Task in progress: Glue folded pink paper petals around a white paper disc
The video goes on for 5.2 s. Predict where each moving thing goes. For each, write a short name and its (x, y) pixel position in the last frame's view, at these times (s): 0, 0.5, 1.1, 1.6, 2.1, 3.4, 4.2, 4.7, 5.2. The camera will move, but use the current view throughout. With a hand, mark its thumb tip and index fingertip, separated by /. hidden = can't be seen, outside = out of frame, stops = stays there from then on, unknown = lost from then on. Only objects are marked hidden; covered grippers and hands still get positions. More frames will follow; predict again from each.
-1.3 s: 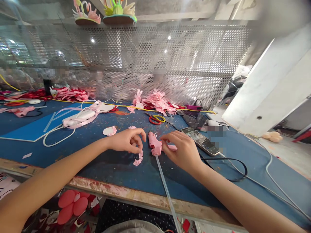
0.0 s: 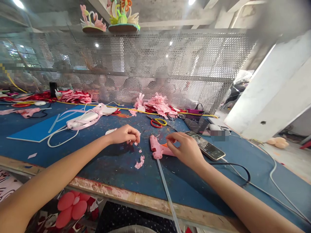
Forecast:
small pink paper petal: hidden hidden hidden hidden (134, 129) (136, 127) (153, 143) (154, 143) (151, 140)
left hand: (135, 139)/(137, 144) (142, 144)/(145, 137) (135, 130)/(138, 130) (137, 134)/(137, 135) (133, 129)/(136, 128) (136, 127)/(136, 127) (153, 145)/(152, 140) (152, 144)/(152, 140) (146, 141)/(151, 141)
right hand: (170, 140)/(167, 141) (169, 141)/(167, 142) (167, 146)/(163, 142) (169, 155)/(161, 147) (169, 155)/(161, 147) (163, 150)/(162, 144) (157, 147)/(156, 148) (159, 147)/(159, 151) (161, 146)/(161, 150)

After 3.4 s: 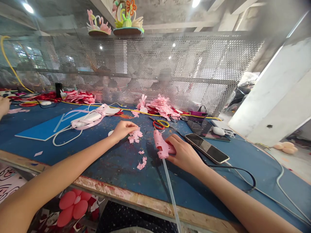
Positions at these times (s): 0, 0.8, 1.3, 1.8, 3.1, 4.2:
pink hot glue gun: (161, 145) (160, 151) (160, 151) (160, 151) (160, 151) (166, 143)
small pink paper petal: (138, 128) (155, 144) (156, 144) (153, 141) (153, 139) (144, 133)
left hand: (139, 128)/(138, 128) (155, 146)/(155, 142) (154, 146)/(155, 141) (149, 143)/(154, 142) (151, 139)/(153, 137) (144, 133)/(141, 129)
right hand: (166, 152)/(164, 146) (159, 148)/(158, 150) (162, 149)/(162, 153) (164, 148)/(163, 152) (162, 149)/(162, 153) (167, 145)/(167, 145)

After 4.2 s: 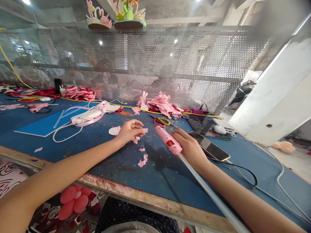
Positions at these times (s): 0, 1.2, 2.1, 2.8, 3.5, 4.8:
small pink paper petal: (145, 130) (148, 131) (158, 140) (158, 145) (159, 144) (159, 148)
left hand: (146, 130)/(143, 126) (147, 132)/(142, 124) (155, 139)/(150, 130) (159, 144)/(153, 132) (159, 145)/(154, 135) (157, 148)/(157, 142)
right hand: (169, 143)/(169, 143) (163, 147)/(172, 152) (164, 146)/(161, 142) (162, 146)/(158, 147) (162, 145)/(159, 148) (162, 149)/(161, 152)

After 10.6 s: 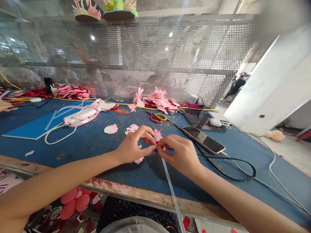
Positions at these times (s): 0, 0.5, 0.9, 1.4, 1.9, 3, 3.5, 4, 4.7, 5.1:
pink hot glue gun: (158, 137) (158, 137) (158, 137) (158, 137) (158, 137) (158, 137) (158, 137) (160, 141) (165, 130) (161, 134)
small pink paper petal: (155, 146) (147, 149) (145, 143) stops
small pink paper petal: hidden hidden hidden hidden hidden (135, 128) (135, 128) (134, 126) (138, 124) (141, 127)
left hand: (153, 147)/(153, 137) (147, 148)/(150, 140) (144, 141)/(152, 139) (143, 129)/(146, 129) (134, 116)/(132, 122) (136, 131)/(135, 132) (136, 132)/(134, 133) (136, 125)/(135, 127) (140, 124)/(138, 122) (142, 126)/(138, 118)
right hand: (159, 144)/(160, 148) (161, 143)/(161, 148) (161, 144)/(161, 148) (160, 145)/(160, 149) (163, 135)/(166, 139) (165, 136)/(166, 140) (165, 136)/(165, 140) (171, 147)/(163, 141) (164, 136)/(165, 136) (160, 139)/(167, 143)

